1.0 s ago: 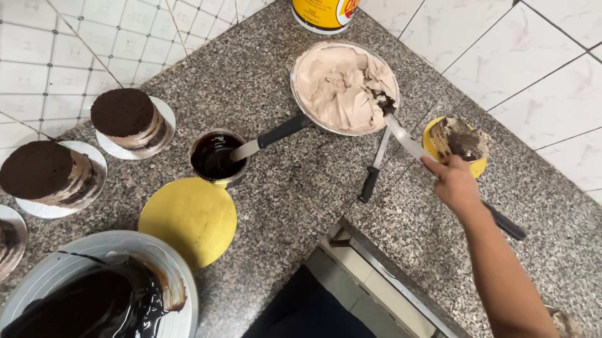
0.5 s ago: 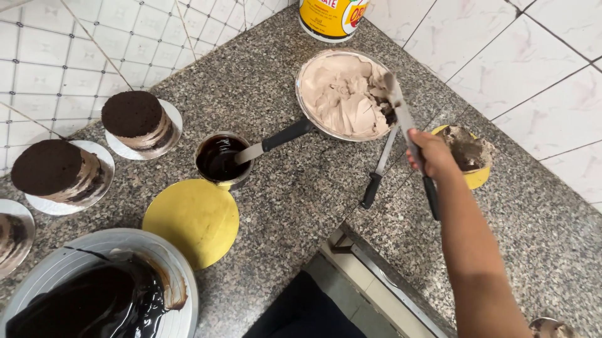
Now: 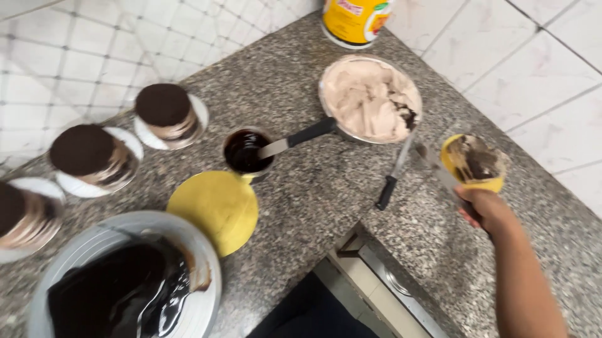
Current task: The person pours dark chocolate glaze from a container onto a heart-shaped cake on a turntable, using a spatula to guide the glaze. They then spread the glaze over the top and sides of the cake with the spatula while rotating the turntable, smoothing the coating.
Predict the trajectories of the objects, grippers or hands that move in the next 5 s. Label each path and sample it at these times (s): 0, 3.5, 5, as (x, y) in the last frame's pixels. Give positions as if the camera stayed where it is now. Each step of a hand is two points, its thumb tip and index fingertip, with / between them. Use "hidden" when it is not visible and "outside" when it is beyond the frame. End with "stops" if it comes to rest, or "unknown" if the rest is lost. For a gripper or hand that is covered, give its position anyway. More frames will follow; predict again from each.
long black-handled palette spatula: (457, 190) hidden outside
heart-shaped chocolate-glazed cake: (115, 289) (115, 289) (128, 294)
right hand: (460, 188)/(460, 198) (377, 223)/(368, 224) outside

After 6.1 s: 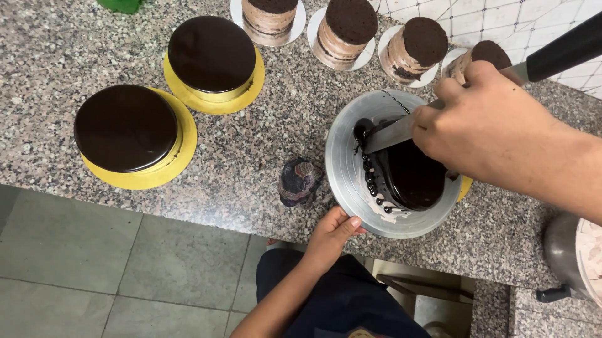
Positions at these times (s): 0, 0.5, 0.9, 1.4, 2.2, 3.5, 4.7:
long black-handled palette spatula: (491, 84) (493, 93) (495, 103) (496, 114) (496, 132) (488, 138) (484, 124)
heart-shaped chocolate-glazed cake: (409, 163) (408, 162) (409, 160) (410, 158) (410, 154) (411, 145) (408, 149)
left hand: (357, 218)/(363, 215) (357, 216)/(362, 214) (356, 214)/(361, 211) (355, 212)/(361, 208) (350, 206)/(356, 202) (350, 204)/(347, 186) (344, 199)/(342, 184)
right hand: (453, 146)/(435, 126) (457, 147)/(440, 131) (460, 155)/(452, 142) (466, 172)/(452, 153) (477, 183)/(459, 168) (471, 180)/(463, 171) (456, 175)/(453, 160)

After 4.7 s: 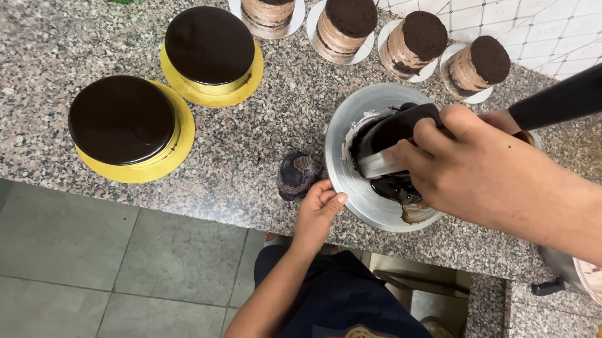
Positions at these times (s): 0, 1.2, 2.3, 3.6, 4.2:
long black-handled palette spatula: (489, 124) (489, 122) (486, 116) (486, 107) (492, 105)
left hand: (344, 196)/(342, 181) (349, 198)/(349, 189) (348, 200)/(350, 194) (342, 194)/(344, 187) (344, 199)/(345, 189)
right hand: (459, 174)/(456, 159) (461, 170)/(454, 152) (465, 168)/(453, 150) (464, 159)/(448, 144) (466, 156)/(456, 139)

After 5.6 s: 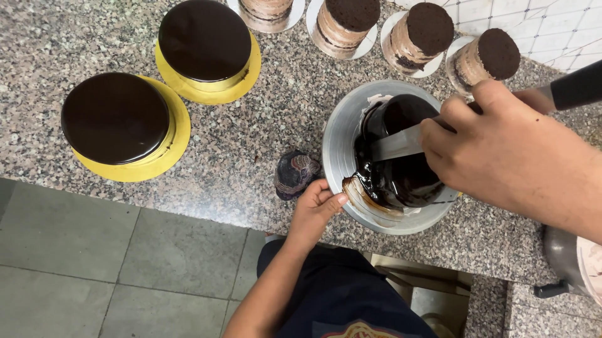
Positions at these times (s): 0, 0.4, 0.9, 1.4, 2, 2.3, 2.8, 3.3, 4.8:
long black-handled palette spatula: (508, 109) (510, 115) (515, 123) (513, 127) (511, 138) (508, 146) (505, 150) (497, 143) (496, 129)
heart-shaped chocolate-glazed cake: (408, 150) (408, 148) (409, 146) (408, 142) (407, 139) (407, 138) (408, 137) (408, 141) (402, 141)
left hand: (344, 196)/(343, 184) (343, 194)/(343, 183) (344, 193)/(344, 183) (343, 191)/(344, 181) (341, 188)/(342, 179) (339, 185)/(340, 175) (348, 200)/(348, 185) stops
right hand: (481, 153)/(472, 139) (478, 160)/(468, 140) (480, 174)/(461, 147) (478, 177)/(460, 154) (489, 182)/(469, 163) (485, 188)/(483, 174) (489, 181)/(488, 176) (479, 185)/(479, 177) (465, 172)/(462, 152)

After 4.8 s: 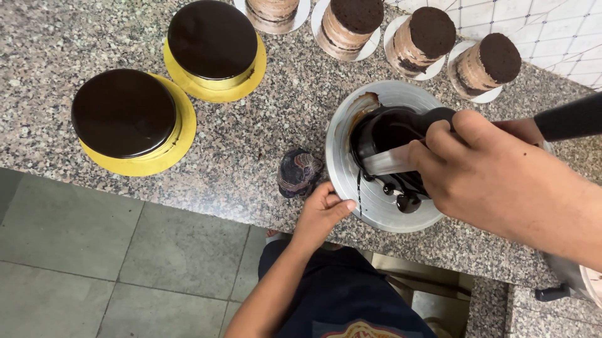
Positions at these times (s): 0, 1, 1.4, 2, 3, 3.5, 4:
long black-handled palette spatula: (502, 133) (514, 145) (520, 153) (528, 164) (543, 184) (558, 199) outside
round silver cake turntable: (394, 155) (391, 155) (390, 154) (389, 153) (386, 151) (382, 150) (374, 151)
heart-shaped chocolate-glazed cake: (407, 146) (407, 143) (407, 142) (406, 141) (403, 140) (397, 140) (385, 140)
left hand: (351, 203)/(350, 187) (340, 187)/(337, 173) (338, 183)/(333, 169) (335, 180)/(331, 167) (333, 178)/(329, 166) (333, 178)/(328, 167) (328, 184)/(324, 173)
right hand: (471, 177)/(468, 157) (490, 182)/(483, 165) (495, 190)/(487, 171) (511, 194)/(482, 174) (559, 204)/(499, 192) (540, 229)/(518, 203) (589, 253)/(571, 228)

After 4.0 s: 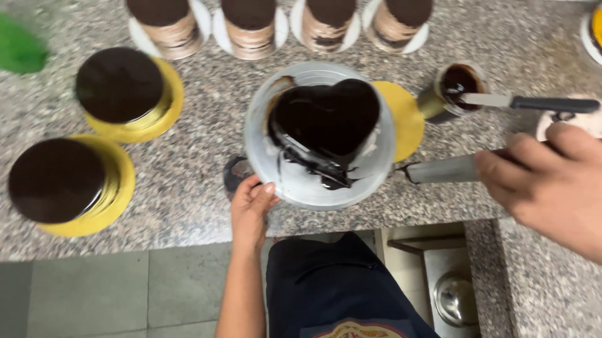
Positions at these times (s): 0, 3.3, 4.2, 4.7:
long black-handled palette spatula: (531, 163) hidden (282, 253) (379, 280)
heart-shaped chocolate-glazed cake: (326, 122) (318, 133) stops
dark patterned cloth: (238, 175) (232, 173) (239, 256) (181, 228)
left hand: (270, 186)/(268, 176) (261, 180)/(237, 169) (249, 243)/(223, 224) (196, 210)/(176, 207)

